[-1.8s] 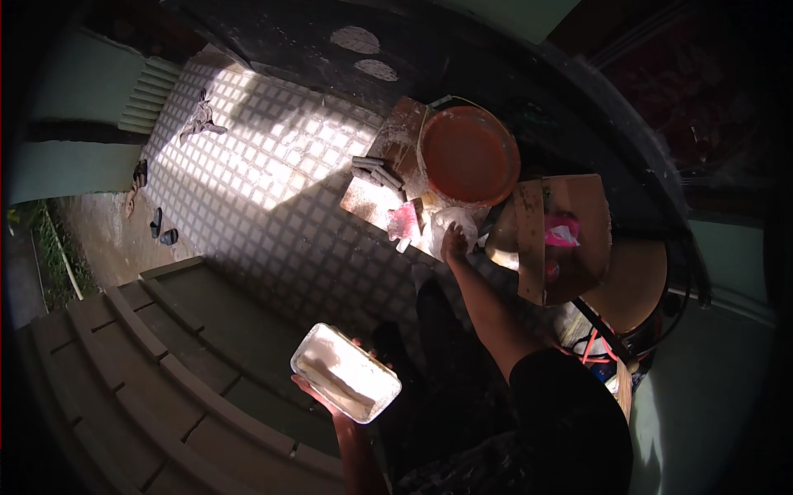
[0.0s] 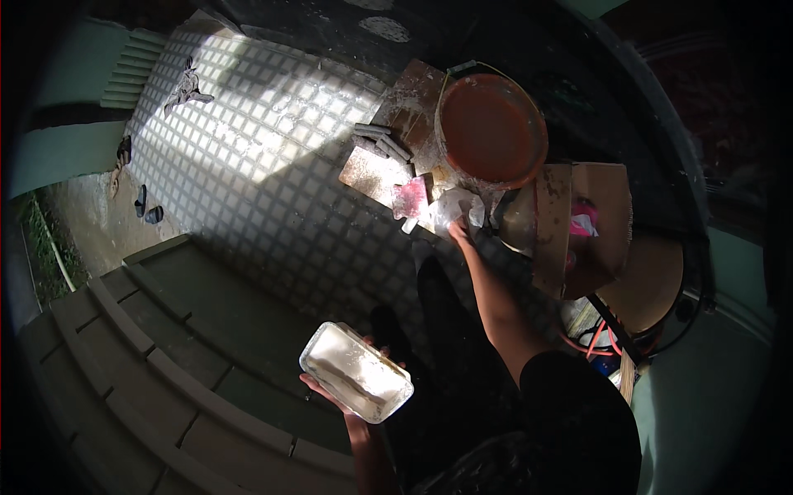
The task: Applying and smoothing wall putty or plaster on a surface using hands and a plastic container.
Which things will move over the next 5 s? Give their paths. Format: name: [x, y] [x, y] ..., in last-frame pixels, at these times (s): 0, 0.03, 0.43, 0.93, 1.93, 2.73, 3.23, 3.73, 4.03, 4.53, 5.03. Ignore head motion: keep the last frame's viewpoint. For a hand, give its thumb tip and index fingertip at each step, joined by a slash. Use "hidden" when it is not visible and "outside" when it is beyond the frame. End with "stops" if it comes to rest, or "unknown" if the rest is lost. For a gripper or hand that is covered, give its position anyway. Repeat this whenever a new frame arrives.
white rectangular plastic container: [357, 372] [355, 373] [354, 374] [352, 375] [353, 370] [352, 372] [347, 373] [363, 349] [371, 373] [364, 428] [341, 448]
clear plastic bag of white powder: [457, 210] [454, 212] [451, 211] [445, 215] [451, 215] [448, 218] [448, 219] [459, 235] stops
left hand: [298, 381]/[344, 337] [299, 381]/[344, 337] [294, 384]/[341, 338] [296, 384]/[341, 338] [298, 376]/[340, 332] [298, 380]/[347, 336] [292, 380]/[338, 337] [298, 352]/[344, 312] [290, 360]/[370, 320] [270, 407]/[365, 390] [241, 431]/[334, 410]
right hand: [441, 219]/[442, 209] [441, 218]/[443, 208] [439, 219]/[444, 202] [434, 224]/[433, 212] [437, 214]/[438, 208] [436, 236]/[435, 222] [441, 225]/[446, 217] [471, 220]/[471, 212] [494, 255]/[491, 236] [342, 399]/[327, 378] [336, 450]/[308, 426]

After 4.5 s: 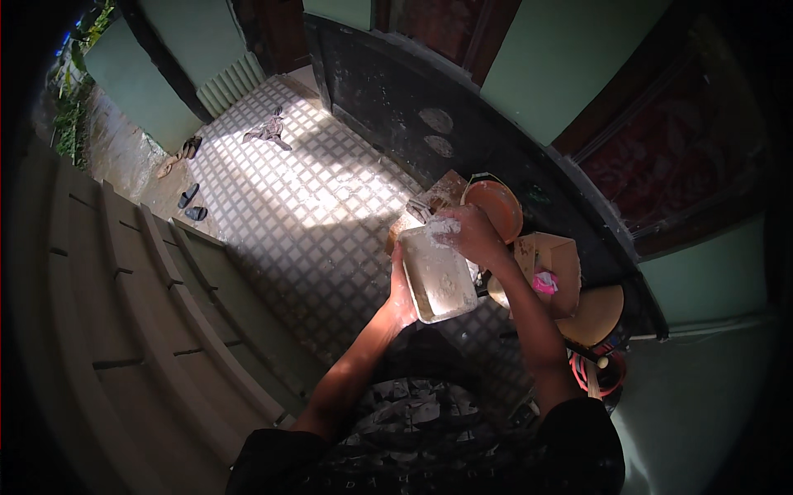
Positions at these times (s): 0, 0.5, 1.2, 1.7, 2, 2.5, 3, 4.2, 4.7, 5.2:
white rectangular plastic container: [436, 272] [426, 273] [417, 271] [418, 277] [419, 280] [412, 274] [415, 275] [433, 272] [436, 272] [422, 278]
left hand: [395, 243]/[446, 242] [379, 241]/[435, 238] [368, 246]/[428, 240] unknown
right hand: [438, 237]/[436, 225] [425, 269]/[413, 255] [449, 285]/[430, 273] [404, 245]/[391, 237] [417, 242]/[408, 237] [436, 284]/[421, 279] [427, 289]/[411, 281] [445, 245]/[437, 233] [455, 257]/[451, 243] [477, 274]/[477, 273]

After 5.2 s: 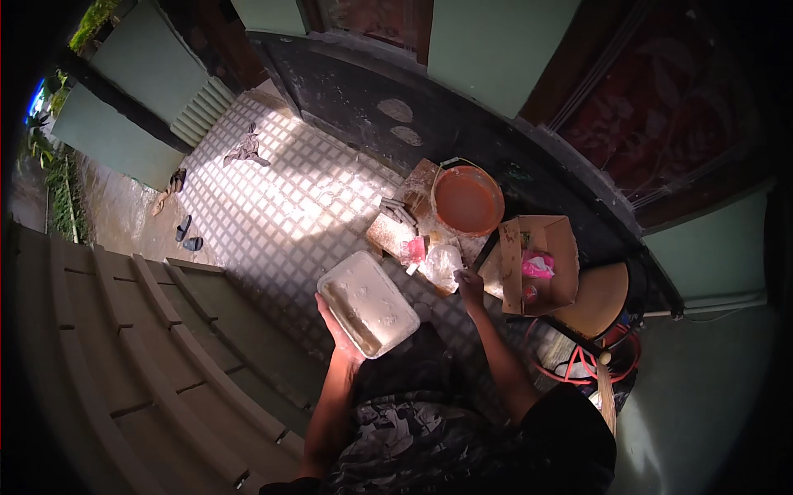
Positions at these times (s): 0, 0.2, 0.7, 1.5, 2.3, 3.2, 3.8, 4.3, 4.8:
white rectangular plastic container: [368, 304] [363, 312] [361, 324] [356, 334] [372, 310] [356, 329] [354, 327] [349, 326] [344, 325]
clear plastic bag of white powder: [441, 265] [441, 265] [441, 258] [444, 262] [473, 251] [436, 275] [438, 273] [444, 269] [444, 269]
left hand: [316, 297]/[354, 277] [316, 303]/[350, 285] [313, 324]/[341, 303] [312, 336]/[345, 310] [329, 310]/[367, 285] [313, 333]/[350, 305] [309, 332]/[349, 301] unknown
right hand: [455, 273]/[455, 271] [443, 297]/[446, 291] [446, 262]/[453, 255] [437, 277]/[444, 272] [470, 257]/[472, 255] [421, 283]/[426, 284] [434, 278]/[435, 280] [445, 265]/[450, 263] [451, 262]/[450, 256]

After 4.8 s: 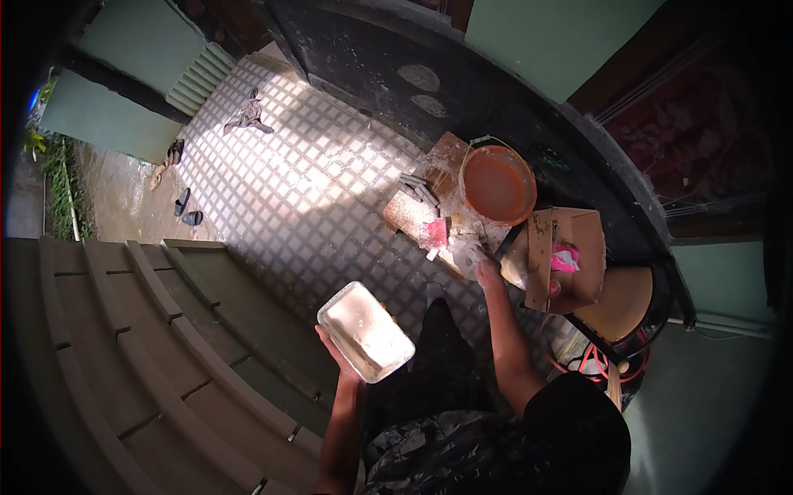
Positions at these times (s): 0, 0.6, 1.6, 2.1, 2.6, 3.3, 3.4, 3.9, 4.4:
white rectangular plastic container: [365, 332] [389, 309] [380, 327] [381, 334] stops
left hand: [316, 329]/[360, 302] [327, 298]/[388, 275] [314, 314]/[379, 289] [313, 321]/[379, 298] stops
right hand: [474, 250]/[472, 242] [412, 287]/[405, 277] [381, 301]/[368, 285] [361, 287]/[348, 274] [392, 334]/[371, 326] [394, 308]/[373, 300] [405, 327]/[384, 320] [429, 351]/[409, 347] [415, 356]/[396, 352]

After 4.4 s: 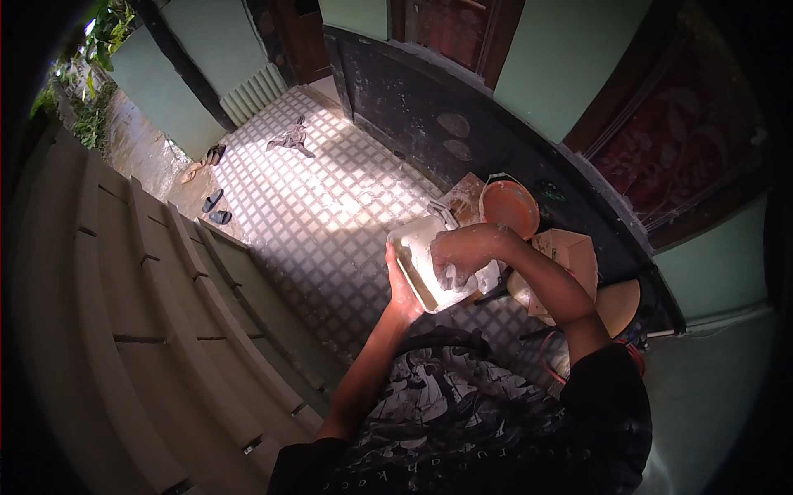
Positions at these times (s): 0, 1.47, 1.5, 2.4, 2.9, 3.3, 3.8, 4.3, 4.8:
white rectangular plastic container: [431, 264] [433, 265] [433, 266] [431, 264] [426, 266] [432, 266] [403, 284] [416, 289] [415, 284]
clear plastic bag of white powder: [487, 276] [487, 276] [487, 276] [487, 276] [487, 276] [487, 276] [487, 276] [478, 260] [460, 285]
left hand: [386, 243]/[437, 235] [385, 243]/[432, 235] [385, 243]/[432, 235] [383, 244]/[428, 236] [378, 249]/[423, 239] [383, 250]/[422, 240] [361, 272]/[388, 260] [377, 280]/[403, 269] [372, 281]/[403, 258]
right hand: [461, 281]/[445, 278] [435, 253]/[419, 252] [434, 252]/[417, 251] [430, 241]/[421, 239] [427, 239]/[414, 233] [460, 230]/[451, 218] [486, 298]/[485, 292] [469, 266]/[466, 264] [449, 296]/[448, 295]

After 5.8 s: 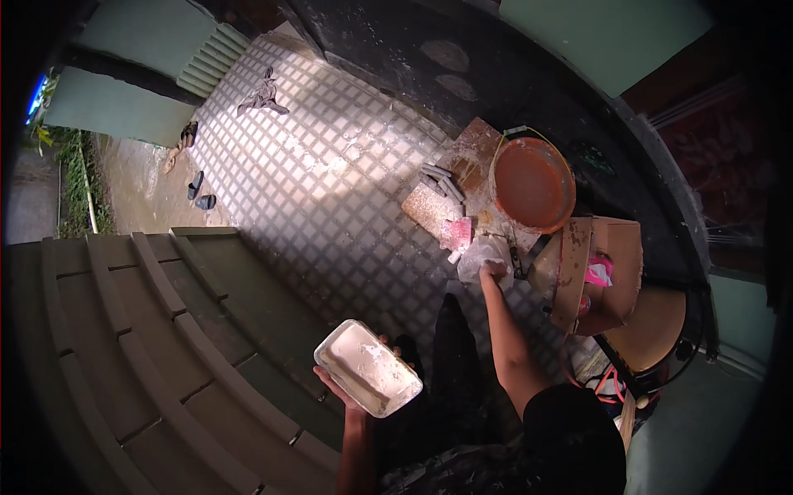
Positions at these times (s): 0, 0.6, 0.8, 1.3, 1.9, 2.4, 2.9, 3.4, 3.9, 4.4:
white rectangular plastic container: [368, 369] [378, 357] [372, 365] [364, 381] [343, 390] [341, 386] [337, 384] [340, 385] [344, 390] [349, 375]
left hand: [310, 371]/[357, 331] [307, 348]/[373, 316] [296, 354]/[369, 320] [287, 366]/[360, 336] [270, 375]/[344, 348] [266, 373]/[337, 341] [265, 372]/[332, 342] [268, 373]/[337, 343] [270, 374]/[338, 347] [274, 367]/[333, 333]
right hand: [491, 259]/[493, 263] [470, 309]/[471, 293] [384, 360]/[377, 343] [329, 345]/[318, 331] [379, 416]/[364, 405] [392, 411]/[373, 401] [384, 424]/[357, 419] [371, 373]/[347, 365] [341, 355]/[317, 342] [349, 393]/[329, 372]

